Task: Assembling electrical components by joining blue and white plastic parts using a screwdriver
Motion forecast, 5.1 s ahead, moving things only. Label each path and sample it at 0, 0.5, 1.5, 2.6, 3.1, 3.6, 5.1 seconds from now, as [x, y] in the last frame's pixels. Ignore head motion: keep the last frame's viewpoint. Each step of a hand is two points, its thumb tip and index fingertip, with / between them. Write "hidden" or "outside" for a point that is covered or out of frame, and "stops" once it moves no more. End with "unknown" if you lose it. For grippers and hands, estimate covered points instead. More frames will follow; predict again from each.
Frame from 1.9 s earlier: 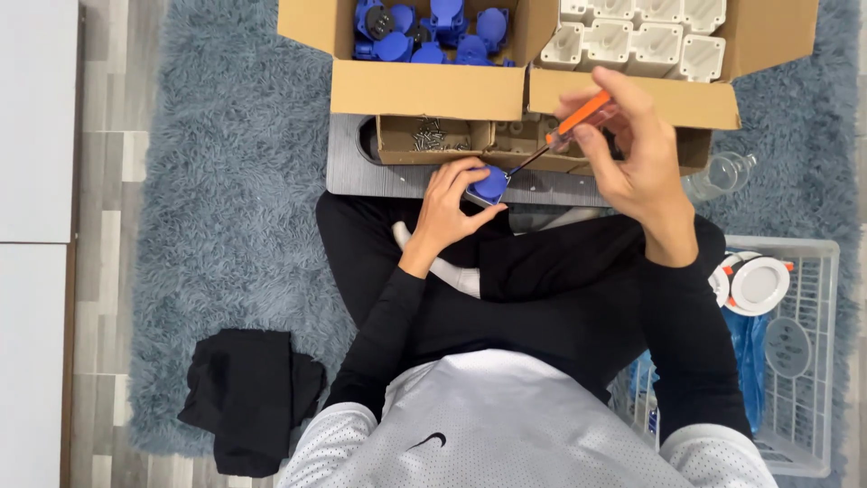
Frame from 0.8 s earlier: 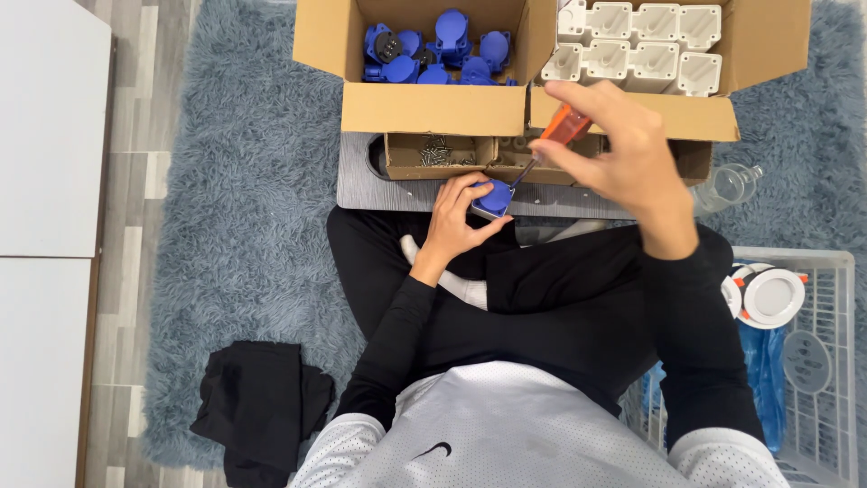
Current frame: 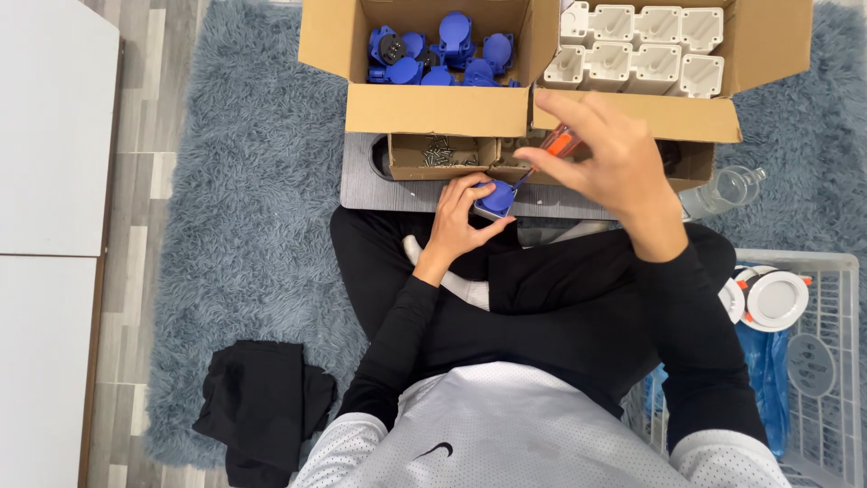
right hand: [521, 153]/[540, 96] [547, 160]/[532, 95] [516, 151]/[531, 105] [542, 158]/[519, 92] [513, 143]/[525, 107] [538, 161]/[520, 99] [541, 161]/[528, 102]

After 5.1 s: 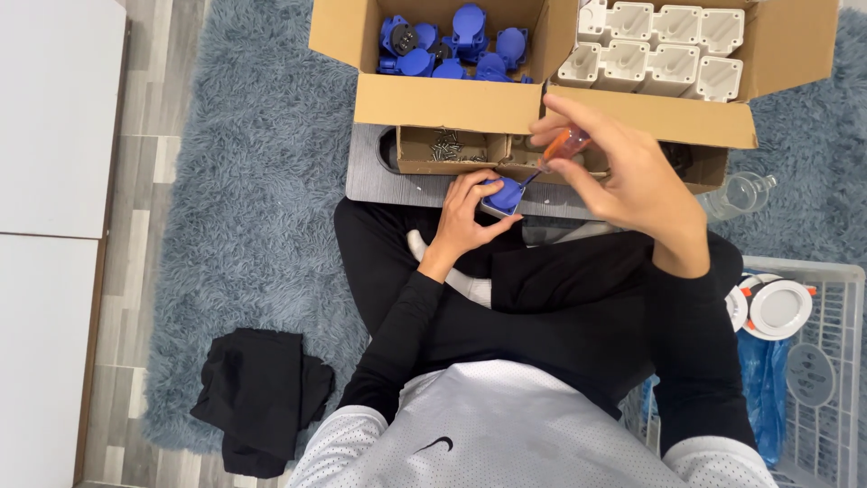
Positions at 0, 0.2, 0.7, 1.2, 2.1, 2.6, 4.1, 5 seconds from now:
orange-handled screwdriver: [557, 149] [556, 146] [555, 160] [558, 154] [565, 151] [528, 152] [598, 164] [591, 191]
small metal screw: hidden hidden hidden hidden hidden hidden [460, 155] [462, 215]
left hand: [520, 217]/[502, 183] [519, 218]/[501, 184] [520, 215]/[504, 184] [520, 216]/[504, 183] [521, 216]/[506, 184] [519, 216]/[507, 184] [462, 159]/[463, 148] [491, 222]/[492, 202]
right hand: [555, 160]/[546, 98] [531, 142]/[549, 101] [552, 170]/[534, 116] [532, 149]/[548, 107] [558, 149]/[573, 101] [531, 156]/[550, 133] [643, 165]/[676, 151] [627, 181]/[670, 143]

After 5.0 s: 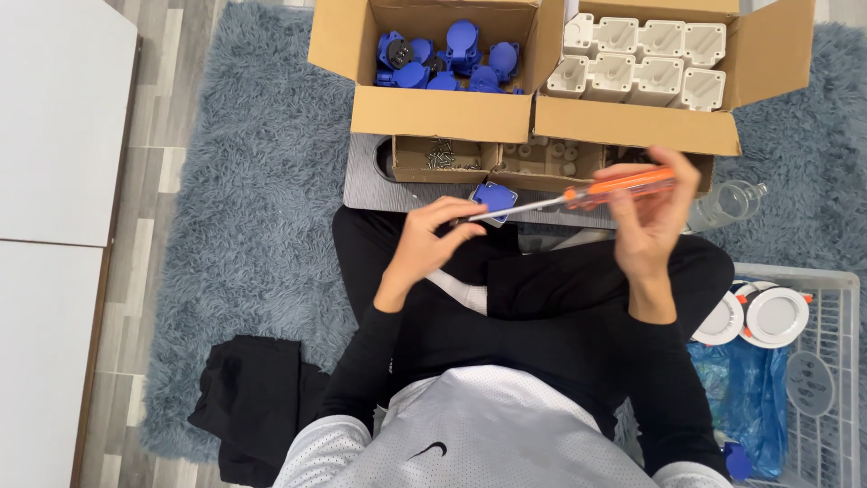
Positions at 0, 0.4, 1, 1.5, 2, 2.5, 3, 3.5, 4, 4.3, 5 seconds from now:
orange-handled screwdriver: [580, 197] [522, 219] [416, 190] [445, 181] [478, 170] stops
left hand: [484, 228]/[486, 208] [514, 236]/[519, 206] [436, 197]/[389, 157] [455, 186]/[430, 155] [493, 178]/[486, 134] [484, 170]/[493, 134] [491, 176]/[496, 134] [489, 178]/[496, 138] [485, 169]/[492, 132] [498, 176]/[494, 135] [478, 171]/[498, 139]
right hand: [615, 187]/[655, 151] [502, 233]/[517, 192] [486, 224]/[504, 192] [488, 220]/[499, 202] stops

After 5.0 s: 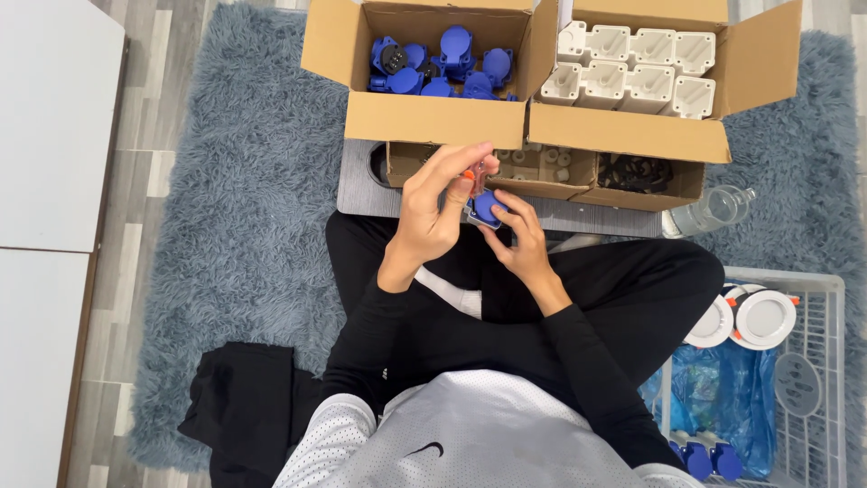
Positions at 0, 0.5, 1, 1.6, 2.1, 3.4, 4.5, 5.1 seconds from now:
orange-handled screwdriver: [473, 178] [475, 181] [476, 183] [482, 179] [481, 184] [478, 177] [401, 158] [414, 141]
left hand: [472, 179]/[492, 147] [496, 191]/[490, 147] [495, 190]/[486, 150] [485, 184]/[500, 153] [482, 186]/[499, 156] [479, 183]/[489, 155] [410, 166]/[352, 134] [420, 146]/[385, 125]

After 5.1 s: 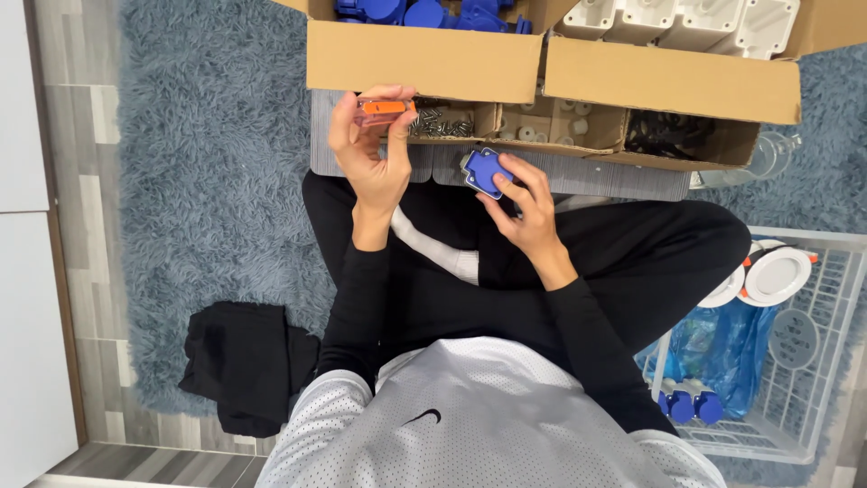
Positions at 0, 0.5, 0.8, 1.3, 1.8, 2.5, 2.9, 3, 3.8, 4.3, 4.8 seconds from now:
orange-handled screwdriver: [396, 110] [334, 149] [319, 192] [367, 237] [363, 245] [370, 241] [366, 227] [348, 225] [332, 219] [389, 198] [420, 189]
blue-lidded socket on white housing: [485, 172] [483, 173] [480, 183] [480, 190] [480, 190] [480, 190] [480, 190] [480, 190] [479, 180] [491, 183] [491, 182]
small metal screw: hidden [437, 115] [464, 167] [502, 214] [510, 215] [509, 214] [503, 217] [486, 220] [440, 238] [459, 231] [473, 229]
left hand: [404, 112]/[354, 95] [338, 145]/[222, 164] [306, 191]/[192, 206] [365, 234]/[250, 223] [359, 241]/[245, 234] [361, 239]/[257, 234] [353, 224]/[260, 216] [333, 225]/[235, 222] [355, 213]/[239, 197] [413, 200]/[320, 161] [447, 193]/[381, 155]
right hand: [481, 193]/[496, 178] [487, 196]/[487, 177] [485, 204]/[499, 176] [506, 222]/[507, 206] [515, 218]/[519, 209] [515, 217]/[521, 211] [504, 221]/[510, 220] [483, 238]/[491, 220] [473, 199]/[468, 173] [479, 195]/[490, 173] [480, 196]/[490, 172]

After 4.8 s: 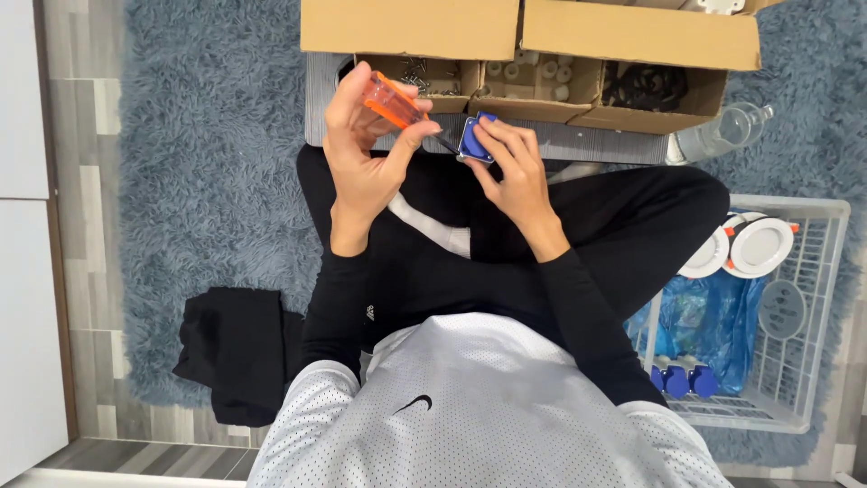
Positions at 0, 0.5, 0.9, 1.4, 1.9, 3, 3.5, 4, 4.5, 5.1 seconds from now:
orange-handled screwdriver: [405, 114] [436, 104] [455, 108] [458, 108] [462, 115] [466, 113] [462, 108] [464, 109] [467, 117] [462, 112]
left hand: [432, 125]/[367, 71] [465, 124]/[418, 51] [459, 111]/[469, 63] [456, 110]/[476, 68] [457, 112]/[483, 73] [489, 127]/[484, 69] [476, 115]/[478, 66] [466, 117]/[483, 72] [466, 116]/[492, 78] [483, 118]/[477, 66]

